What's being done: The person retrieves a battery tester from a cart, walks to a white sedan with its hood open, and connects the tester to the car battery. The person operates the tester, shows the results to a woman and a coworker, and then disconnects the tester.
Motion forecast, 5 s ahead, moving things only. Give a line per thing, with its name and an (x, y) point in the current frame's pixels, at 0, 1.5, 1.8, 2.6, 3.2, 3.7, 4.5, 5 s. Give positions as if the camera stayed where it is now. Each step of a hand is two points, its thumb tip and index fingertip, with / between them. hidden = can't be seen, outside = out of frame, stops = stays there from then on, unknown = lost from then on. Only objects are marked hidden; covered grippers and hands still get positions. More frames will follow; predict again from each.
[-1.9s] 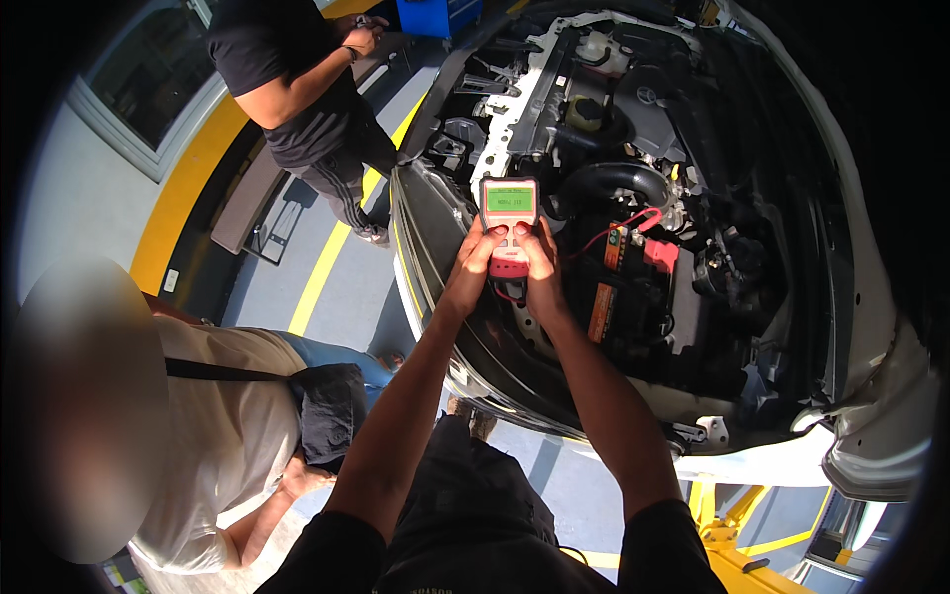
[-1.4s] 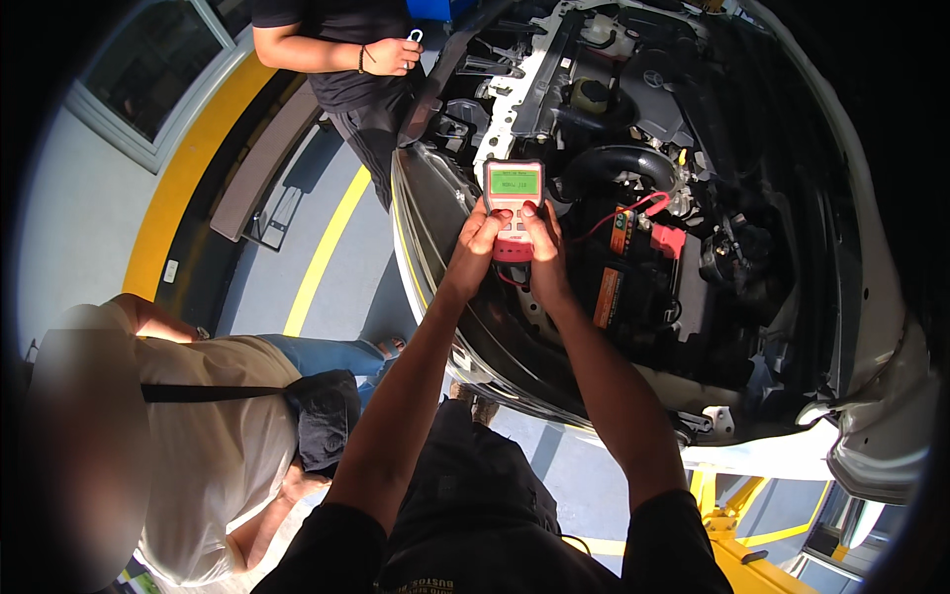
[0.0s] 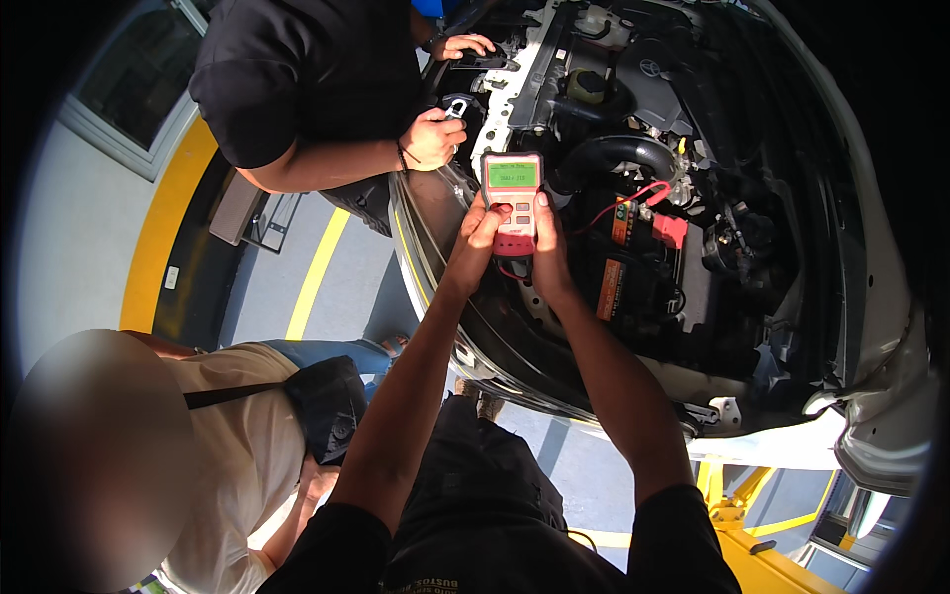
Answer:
right hand: (545, 197)/(517, 191) (544, 198)/(515, 197) (543, 197)/(513, 197) (543, 197)/(514, 196) (542, 197)/(514, 197) (542, 198)/(514, 195) (530, 201)/(515, 199) (520, 207)/(514, 202)

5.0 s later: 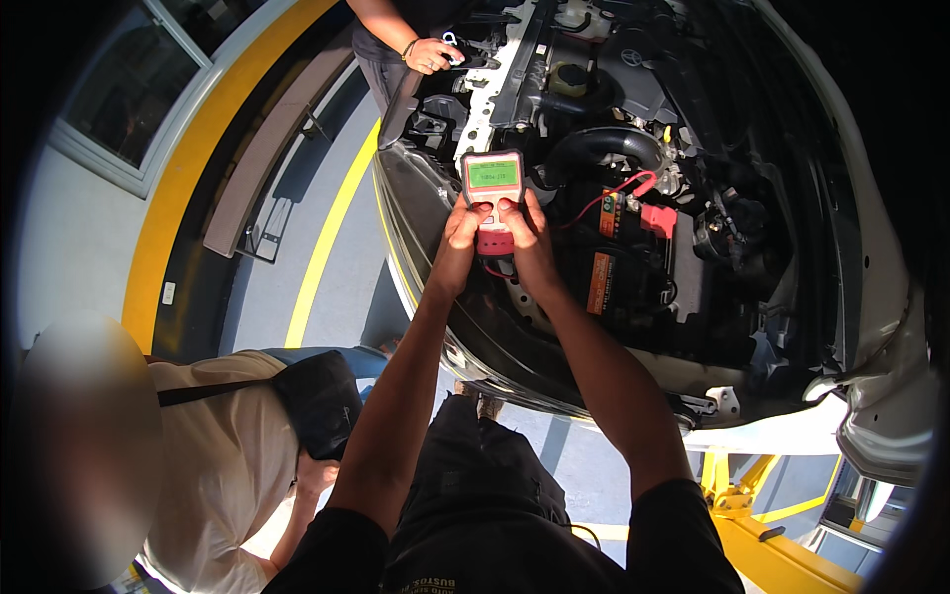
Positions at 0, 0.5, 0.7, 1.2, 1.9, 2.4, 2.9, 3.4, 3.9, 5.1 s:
left hand: (483, 205)/(493, 183) (475, 213)/(485, 188) (479, 221)/(490, 189) (477, 221)/(489, 193) (480, 221)/(490, 194) (486, 221)/(491, 190) (488, 221)/(492, 189) (471, 199)/(490, 188) (498, 209)/(490, 187) (522, 232)/(492, 183)
right hand: (503, 202)/(498, 198) (523, 193)/(499, 193) (525, 191)/(498, 193) (520, 191)/(500, 196) (521, 191)/(501, 196) (524, 192)/(499, 192) (525, 192)/(501, 196) (517, 194)/(500, 195) (529, 193)/(500, 191) (535, 194)/(508, 189)

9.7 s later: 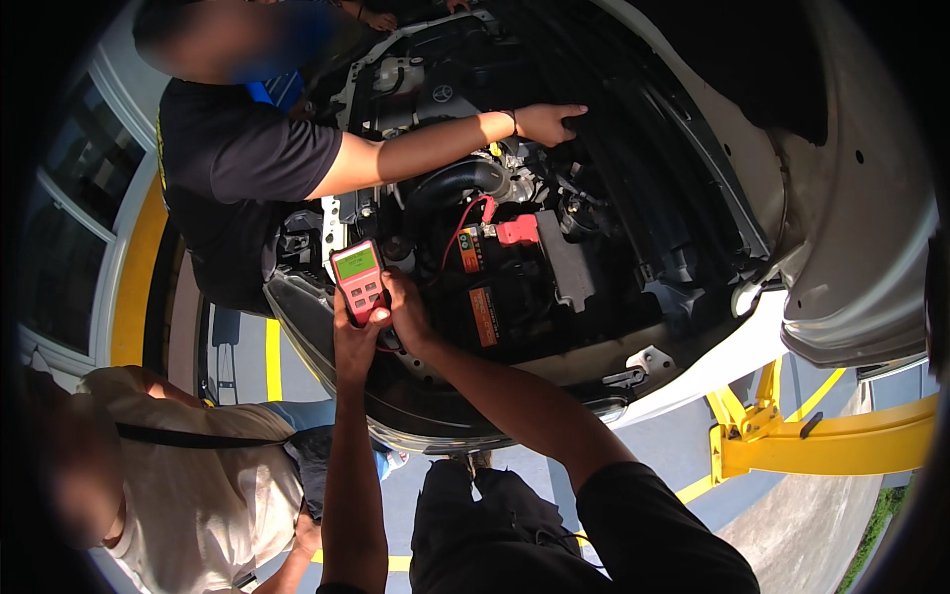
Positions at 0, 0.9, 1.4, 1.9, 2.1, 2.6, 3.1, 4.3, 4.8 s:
red battery tester with green screen: (361, 281) (362, 281) (363, 279) (374, 281) (364, 290) (369, 300) (357, 319) (360, 298) (365, 287)
left hand: (389, 310)/(359, 280) (390, 308)/(362, 278) (396, 310)/(363, 277) (408, 312)/(365, 273) (396, 315)/(352, 276) (392, 305)/(372, 284) (382, 307)/(367, 293) (388, 308)/(379, 316) (393, 304)/(384, 308)
right hand: (388, 272)/(374, 278) (391, 273)/(375, 280) (387, 272)/(376, 268) (405, 289)/(406, 282) (446, 311)/(445, 300) (573, 313)/(579, 285) (550, 324)/(547, 308) (544, 322)/(544, 311) (535, 331)/(538, 302)

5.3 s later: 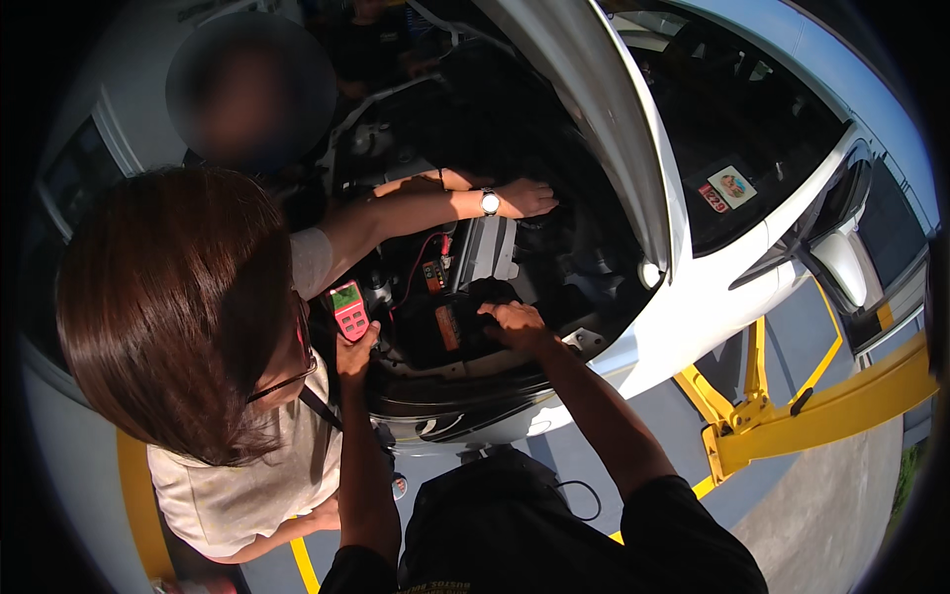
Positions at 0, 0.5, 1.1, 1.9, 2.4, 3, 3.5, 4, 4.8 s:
red battery tester with green screen: (349, 312) (347, 311) (345, 315) (352, 318) (342, 330) (357, 310) (357, 309) (360, 321) (352, 311)
left hand: (375, 324)/(370, 337) (375, 323)/(369, 334) (374, 325)/(367, 333) (376, 323)/(354, 311) (372, 323)/(349, 310) (380, 324)/(349, 307) (383, 322)/(347, 306) (380, 321)/(350, 308) (376, 323)/(354, 313)
right hand: (486, 334)/(482, 311) (484, 333)/(482, 313) (481, 323)/(488, 320) (486, 324)/(483, 317) (479, 323)/(485, 322) (491, 324)/(494, 323) (497, 326)/(493, 321) (504, 328)/(486, 320) (491, 329)/(484, 321)

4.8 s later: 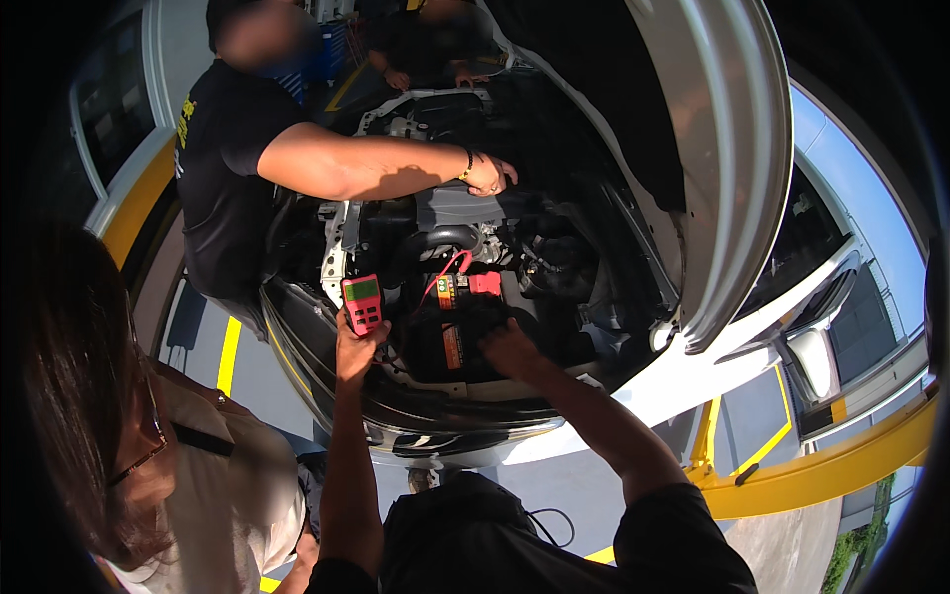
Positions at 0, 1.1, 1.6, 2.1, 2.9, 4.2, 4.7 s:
black tester clamp: (494, 327) (494, 251) (498, 249) (494, 247) (475, 336) (485, 347) (491, 326)
right hand: (493, 357)/(487, 347) (492, 254)/(500, 251) (488, 251)/(490, 254) (485, 254)/(487, 250) (485, 346)/(467, 323) (494, 360)/(493, 360) (496, 356)/(486, 348)

